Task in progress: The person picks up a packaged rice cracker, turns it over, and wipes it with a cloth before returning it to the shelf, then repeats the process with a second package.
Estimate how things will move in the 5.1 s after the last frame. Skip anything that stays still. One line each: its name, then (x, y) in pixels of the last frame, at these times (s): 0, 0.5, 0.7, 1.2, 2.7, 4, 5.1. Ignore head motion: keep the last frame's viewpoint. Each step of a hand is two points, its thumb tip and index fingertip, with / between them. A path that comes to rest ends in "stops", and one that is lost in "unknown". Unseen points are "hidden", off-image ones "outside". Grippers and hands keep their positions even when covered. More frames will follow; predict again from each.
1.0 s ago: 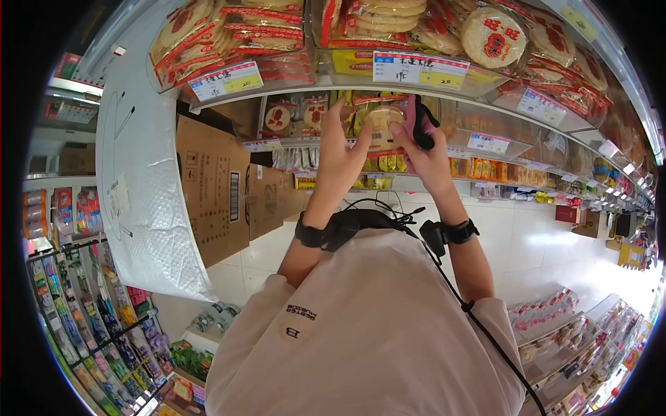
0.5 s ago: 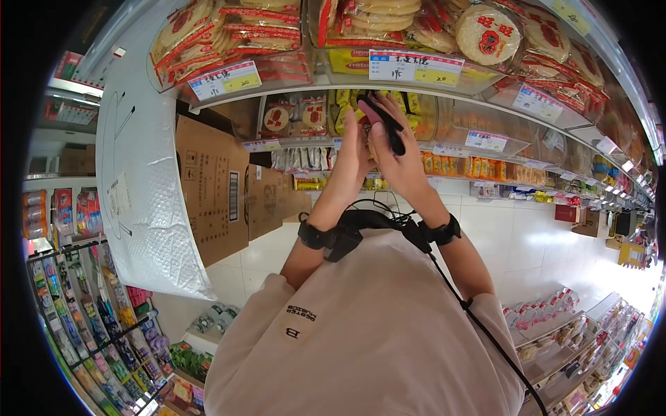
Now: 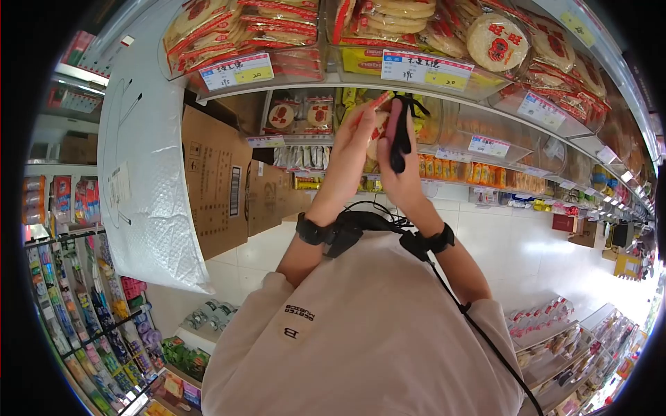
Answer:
round rice cracker in red-edged wrapper: (378, 129) (369, 138) (378, 140) (375, 137) outside outside outside
pink and black cloth: (399, 133) (403, 146) (416, 141) (413, 154) (439, 175) (413, 171) (411, 172)
left hand: (367, 111)/(378, 104) (357, 113)/(365, 113) (362, 124)/(367, 120) (362, 138)/(360, 119) (430, 21)/outside (276, 112)/(273, 112) (284, 106)/(278, 91)
right hand: (377, 143)/(397, 106) (386, 147)/(382, 138) (404, 133)/(399, 118) (399, 151)/(396, 125) (445, 157)/(436, 142) (415, 153)/(407, 144) (416, 155)/(409, 144)

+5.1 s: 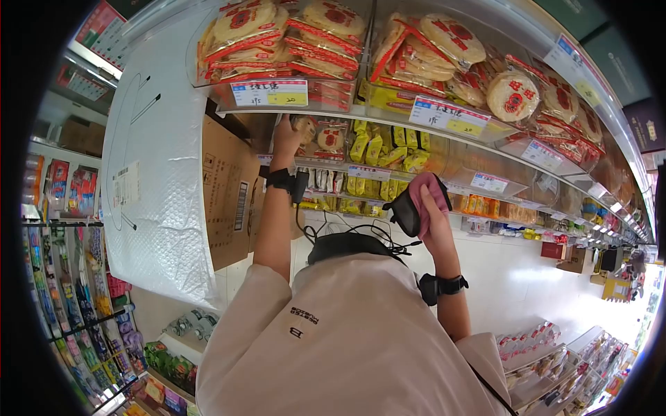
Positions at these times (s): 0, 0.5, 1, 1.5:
pink and black cloth: (419, 205) (414, 201) (429, 200) (374, 163)
round rice cracker in red-edged wrapper: (302, 129) (320, 136) (315, 126) (338, 139)
left hand: (297, 127)/(292, 111) (331, 133)/(311, 133) (323, 129)/(320, 119) (346, 134)/(372, 135)
right hand: (426, 189)/(419, 178) (418, 186)/(411, 176) (433, 191)/(425, 185) (356, 190)/(364, 149)

